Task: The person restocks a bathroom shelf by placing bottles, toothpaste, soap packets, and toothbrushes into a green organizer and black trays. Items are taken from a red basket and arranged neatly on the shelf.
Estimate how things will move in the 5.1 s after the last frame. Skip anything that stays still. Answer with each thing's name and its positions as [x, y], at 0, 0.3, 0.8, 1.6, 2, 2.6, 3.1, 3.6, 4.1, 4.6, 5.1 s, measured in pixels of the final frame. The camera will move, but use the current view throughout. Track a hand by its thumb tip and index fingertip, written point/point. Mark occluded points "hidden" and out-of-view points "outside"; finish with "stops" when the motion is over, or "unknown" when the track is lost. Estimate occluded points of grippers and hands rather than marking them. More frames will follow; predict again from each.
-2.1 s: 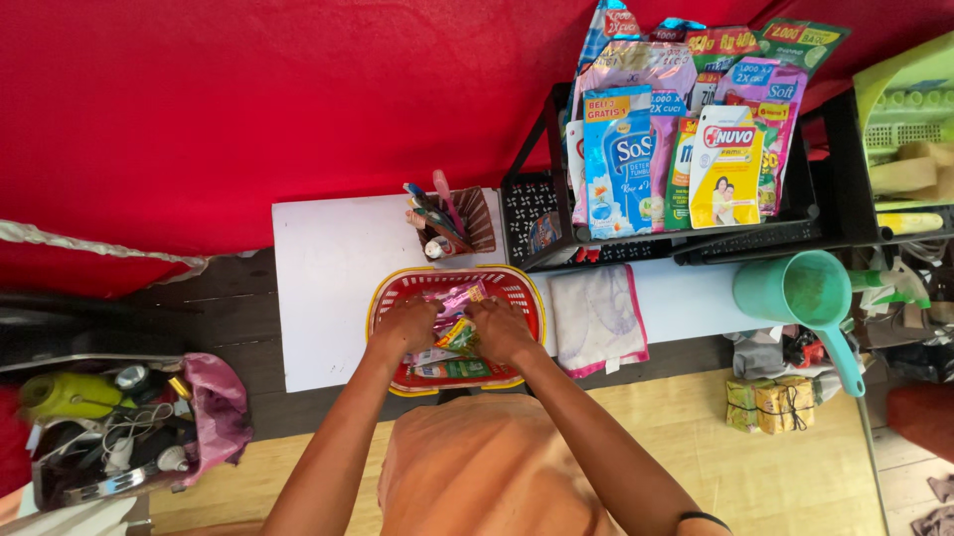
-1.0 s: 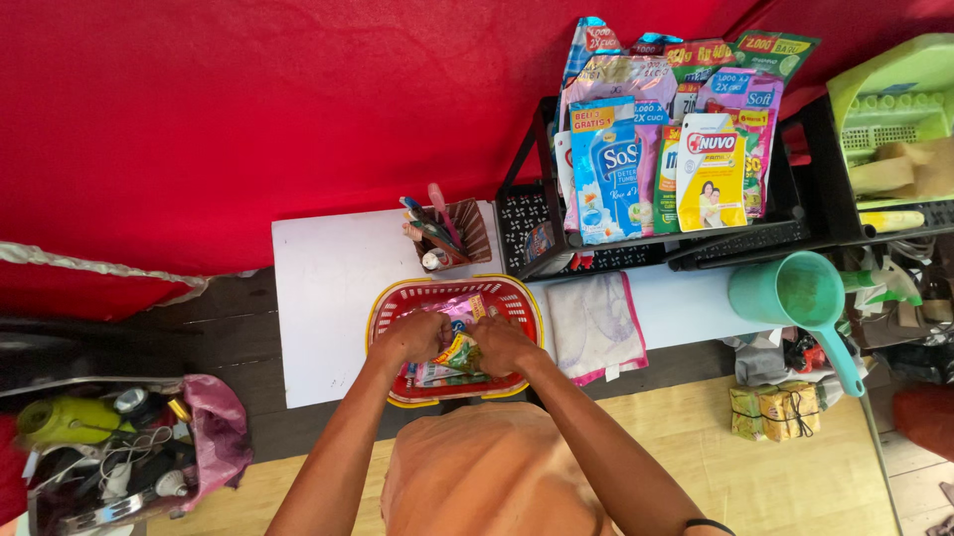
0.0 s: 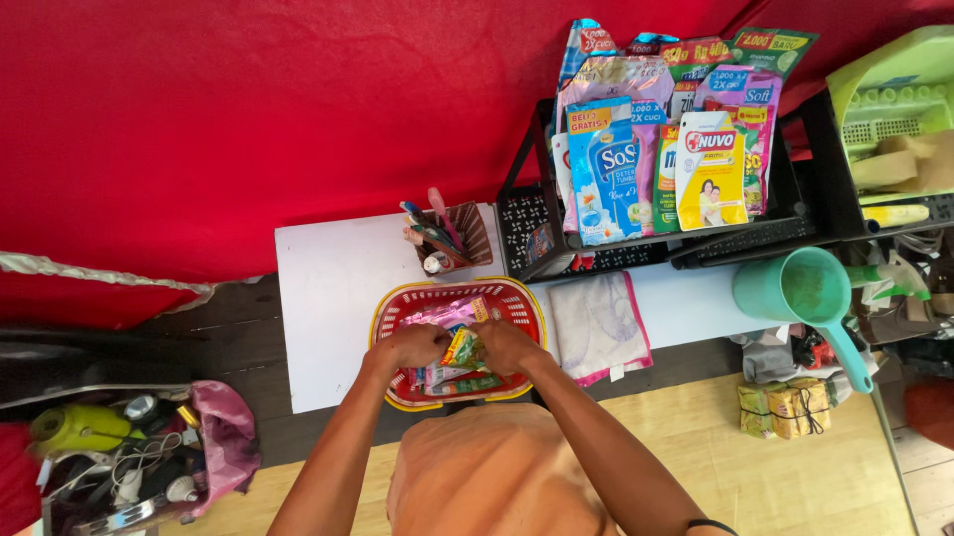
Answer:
yellow Rinso sachet: [464, 347] [465, 341] [494, 335] [579, 337] [621, 331] [768, 313] [847, 272] [854, 295] [903, 300] outside outside
pink SoSoft sachet bunch with barcode: [440, 348] [440, 351] [449, 341] [545, 311] [592, 292] [679, 301] [703, 311] [703, 326] [735, 324] [837, 305] [914, 299]
left hand: [447, 344]/[445, 342] [444, 332]/[449, 326] [457, 305]/[445, 305] [512, 320]/[524, 266] [619, 328]/[582, 279] [674, 289]/[651, 263] [690, 299]/[671, 278] [691, 309]/[674, 284] [724, 306]/[704, 278] [834, 290]/[805, 260] [905, 285]/[870, 257]
right hand: [484, 355]/[469, 324] [484, 346]/[466, 313] [497, 349]/[486, 330] [577, 343]/[554, 314] [611, 340]/[598, 315] [769, 320]/[757, 299] [831, 302]/[835, 259] [836, 320]/[841, 281] [883, 322]/[883, 288] outside outside

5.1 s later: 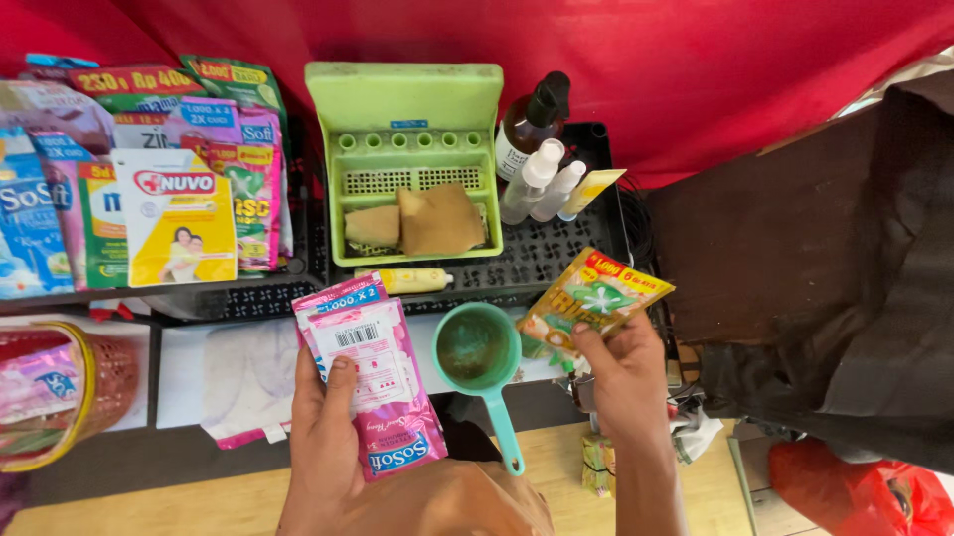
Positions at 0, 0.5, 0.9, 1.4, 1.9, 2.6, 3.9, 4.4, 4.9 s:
yellow Rinso sachet: [593, 305] [582, 230] [552, 224] [452, 164] [394, 114] [380, 144] [409, 160] [397, 229] [415, 254]
pink SoSoft sachet bunch with barcode: [370, 375] [383, 374] [384, 370] [361, 368] [317, 368] [271, 365] [265, 355] stops
left hand: [346, 359]/[341, 323] [359, 359]/[348, 321] [362, 355]/[352, 320] [336, 354]/[332, 326] [289, 358]/[287, 331] [246, 352]/[249, 326] [237, 338]/[243, 308] stops
right hand: [578, 328]/[590, 291] [576, 245]/[579, 221] [554, 240]/[552, 217] [467, 189]/[465, 165] [418, 133]/[406, 119] [402, 152]/[397, 138] [432, 172]/[432, 162] [417, 245]/[407, 221] [446, 253]/[436, 245]

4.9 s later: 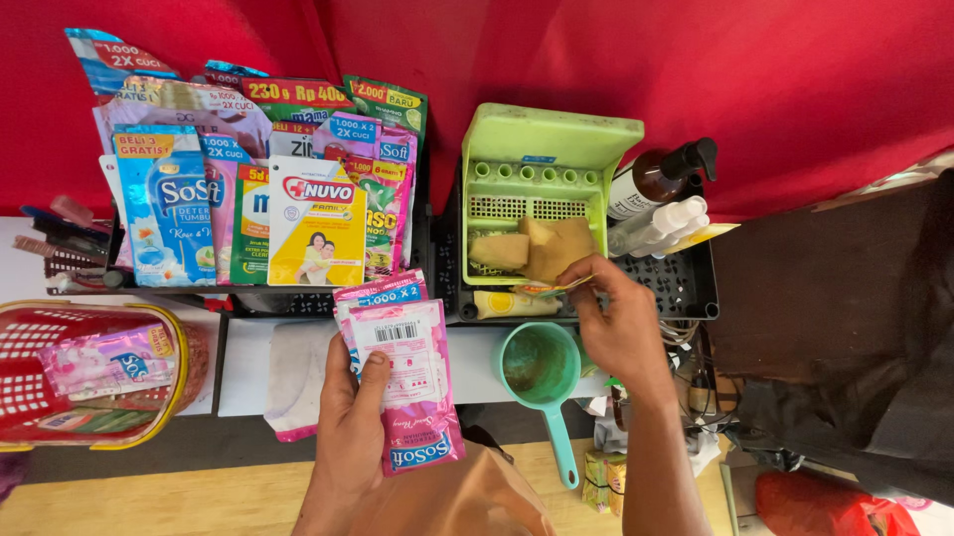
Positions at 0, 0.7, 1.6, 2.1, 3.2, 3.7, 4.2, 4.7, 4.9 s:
yellow Rinso sachet: [549, 287] [532, 273] [534, 285] [527, 270] [517, 276] stops
pink SoSoft sachet bunch with barcode: [400, 372] [408, 373] [411, 373] [404, 372] [395, 373] [376, 369] [319, 322] [221, 240] [221, 253]
left hand: [381, 353]/[382, 324] [390, 356]/[390, 324] [391, 355]/[391, 323] [384, 353]/[387, 322] [372, 355]/[378, 325] [365, 350]/[353, 317] [301, 329]/[294, 291] [161, 255]/[147, 237] [162, 267]/[156, 252]
right hand: [576, 289]/[568, 280] [548, 277]/[546, 265] [554, 294]/[550, 283] [536, 274]/[531, 259] [555, 283]/[580, 249] [391, 412]/[416, 353] [323, 370]/[344, 305] [246, 275]/[234, 211] [258, 275]/[243, 219]

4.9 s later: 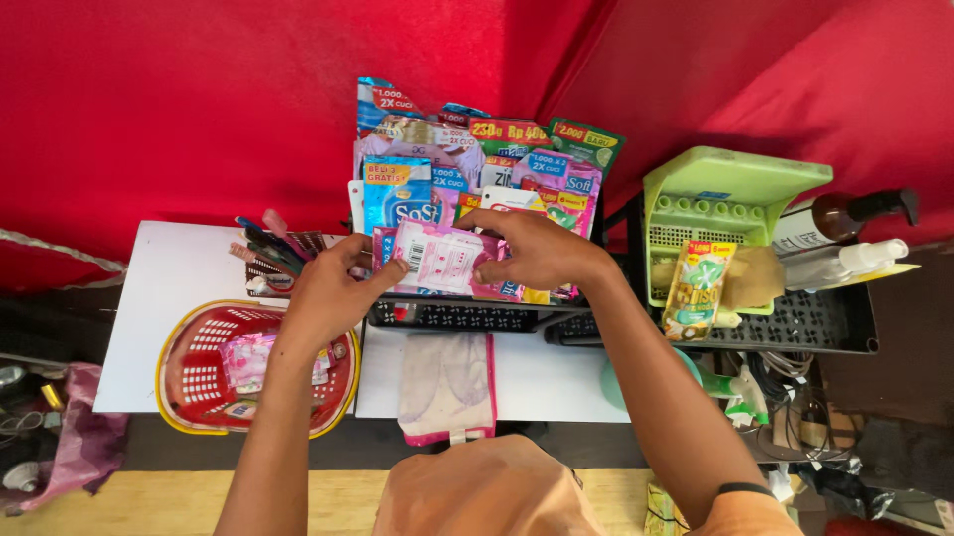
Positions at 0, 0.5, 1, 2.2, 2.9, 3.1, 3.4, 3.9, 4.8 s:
pink floral SoSoft sachet bunch: [256, 360] [256, 360] [256, 360] [256, 360] [302, 360] [307, 369] [320, 369] [321, 375] [320, 359]
left hand: [405, 268]/[383, 255] [399, 280]/[371, 214] [413, 272]/[408, 231] [445, 299]/[441, 255] [259, 355]/[257, 348] [274, 373]/[278, 335] [275, 362]/[288, 334] [276, 367]/[283, 362] [238, 367]/[248, 343]
right hand: [480, 279]/[462, 231] [474, 290]/[457, 231] [472, 304]/[476, 245] [462, 324]/[485, 260] [287, 402]/[280, 365] [291, 381]/[278, 335] [305, 374]/[297, 336] [308, 379]/[295, 337] [292, 382]/[288, 341]

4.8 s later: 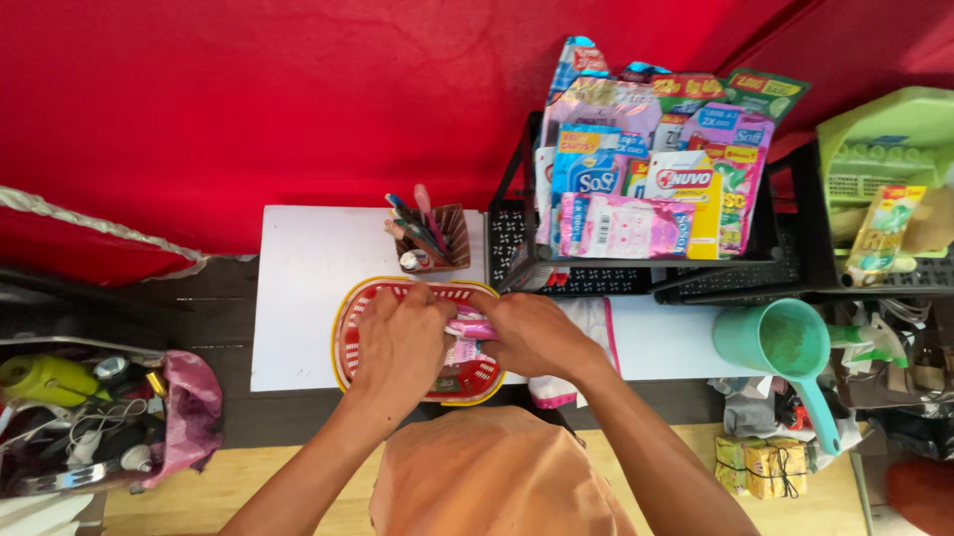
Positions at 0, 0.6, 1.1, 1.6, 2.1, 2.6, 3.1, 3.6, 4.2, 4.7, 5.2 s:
pink floral SoSoft sachet bunch: [468, 328] [703, 234] [734, 193] [707, 214] [702, 217] [695, 216] [692, 214] [699, 213] [710, 218] stops
left hand: [446, 334]/[449, 311] [685, 257]/[680, 216] [720, 207]/[714, 172] [694, 226]/[706, 172] [686, 252]/[694, 165] [679, 259]/[687, 167] [672, 253]/[683, 172] [693, 233]/[697, 163] [669, 251]/[685, 172] [432, 229]/[421, 204] [380, 276]/[377, 264]
right hand: [493, 346]/[479, 308] [724, 278]/[693, 221] [753, 231]/[733, 183] [725, 245]/[710, 177] [718, 256]/[716, 172] [710, 256]/[719, 175] [703, 251]/[718, 179] [710, 225]/[723, 170] [712, 238]/[749, 178] [578, 281]/[593, 246] [439, 265]/[438, 259]

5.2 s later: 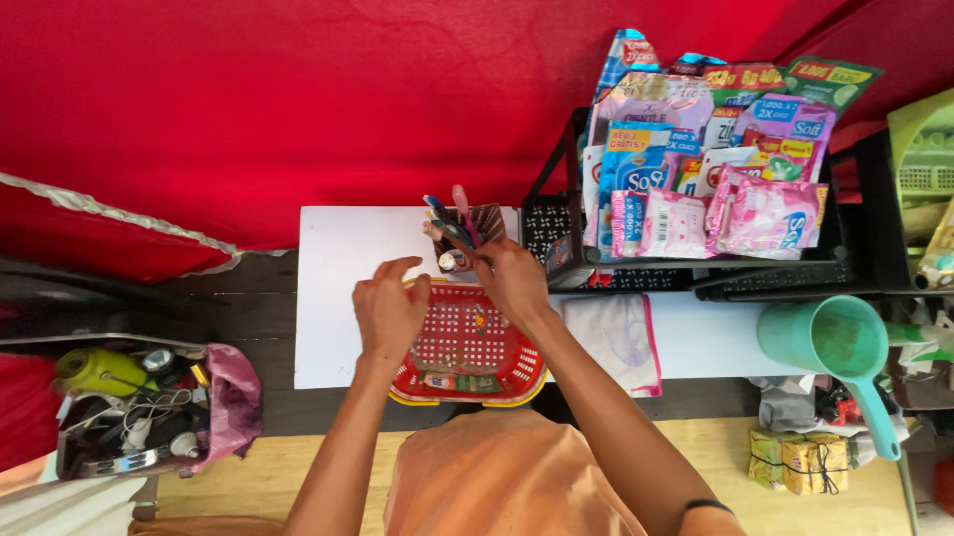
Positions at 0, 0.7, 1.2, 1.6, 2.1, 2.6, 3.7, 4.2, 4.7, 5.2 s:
pale peach toothbrush: [438, 237] [438, 237] [438, 237] [466, 221] [416, 234] [412, 253] [492, 217] [647, 257] [811, 288] [845, 266]
bright pink toothbrush: [465, 213] [465, 213] [465, 213] [465, 213] [465, 213] [467, 210] [577, 257] [762, 312] outside outside
left hand: [422, 275]/[418, 263] [445, 292]/[440, 264] [443, 293]/[438, 265] [437, 251]/[430, 225] [416, 247]/[417, 247] [411, 270]/[409, 270] [487, 246]/[491, 242] [652, 290]/[648, 274] [825, 311]/[830, 306] [868, 294]/[865, 286]
right hand: [479, 263]/[478, 256] [463, 247]/[467, 248] [466, 242]/[472, 233] [473, 224]/[476, 210] [478, 229]/[480, 231] [470, 219]/[479, 229] [582, 259]/[580, 253] [765, 310]/[747, 302] outside outside

